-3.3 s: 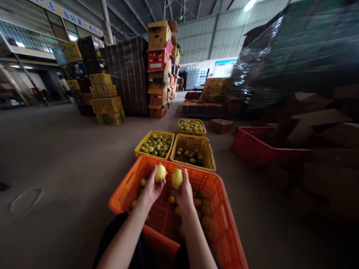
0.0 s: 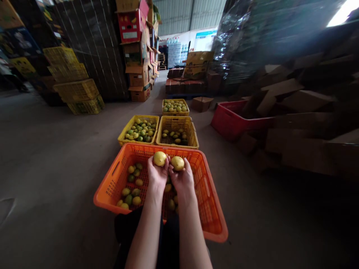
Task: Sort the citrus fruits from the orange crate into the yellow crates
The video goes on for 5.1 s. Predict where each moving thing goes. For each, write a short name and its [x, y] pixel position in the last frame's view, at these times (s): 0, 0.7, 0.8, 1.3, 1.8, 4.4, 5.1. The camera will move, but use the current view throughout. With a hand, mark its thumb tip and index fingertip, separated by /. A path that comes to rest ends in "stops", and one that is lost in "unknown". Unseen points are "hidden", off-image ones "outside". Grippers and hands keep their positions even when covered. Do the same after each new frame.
smaller yellow lemon: [160, 158] [153, 153] [153, 153] [156, 152] [150, 159] [145, 159] [143, 162]
larger yellow lemon: [177, 163] [176, 154] [175, 153] [177, 152] [178, 161] [167, 165] [168, 166]
left hand: [155, 156]/[160, 154] [163, 154]/[147, 147] [163, 155]/[148, 148] [158, 154]/[151, 146] [143, 152]/[152, 152] [139, 152]/[142, 151] [139, 155]/[144, 154]
right hand: [183, 157]/[177, 159] [169, 158]/[182, 147] [169, 158]/[183, 148] [176, 156]/[180, 150] [183, 153]/[180, 155] [171, 153]/[169, 156] [172, 157]/[168, 158]

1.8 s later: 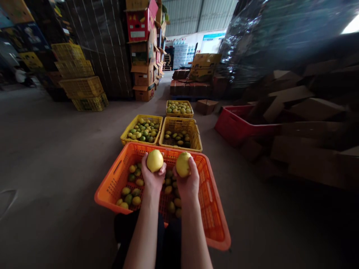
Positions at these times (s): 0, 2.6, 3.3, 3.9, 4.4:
smaller yellow lemon: [155, 161] [149, 160] [147, 162] [147, 165] hidden
larger yellow lemon: [183, 164] [171, 167] [171, 168] [168, 164] [149, 169]
left hand: [147, 153]/[157, 153] [143, 152]/[146, 151] stops
right hand: [190, 157]/[185, 158] [176, 155]/[173, 158] [176, 160]/[172, 160] [173, 155]/[170, 153] [140, 173]/[147, 160]

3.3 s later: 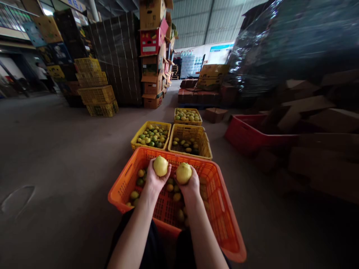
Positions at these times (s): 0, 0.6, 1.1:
larger yellow lemon: [183, 173] [181, 169] [164, 172]
right hand: [188, 165]/[184, 165] [186, 160]/[183, 159] [156, 174]/[163, 163]

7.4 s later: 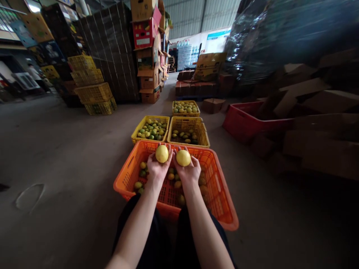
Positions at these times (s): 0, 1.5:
smaller yellow lemon: [162, 154] [171, 161]
larger yellow lemon: [183, 158] [197, 168]
left hand: [156, 152]/[160, 144] [164, 155]/[167, 146]
right hand: [190, 156]/[187, 148] [207, 160]/[202, 154]

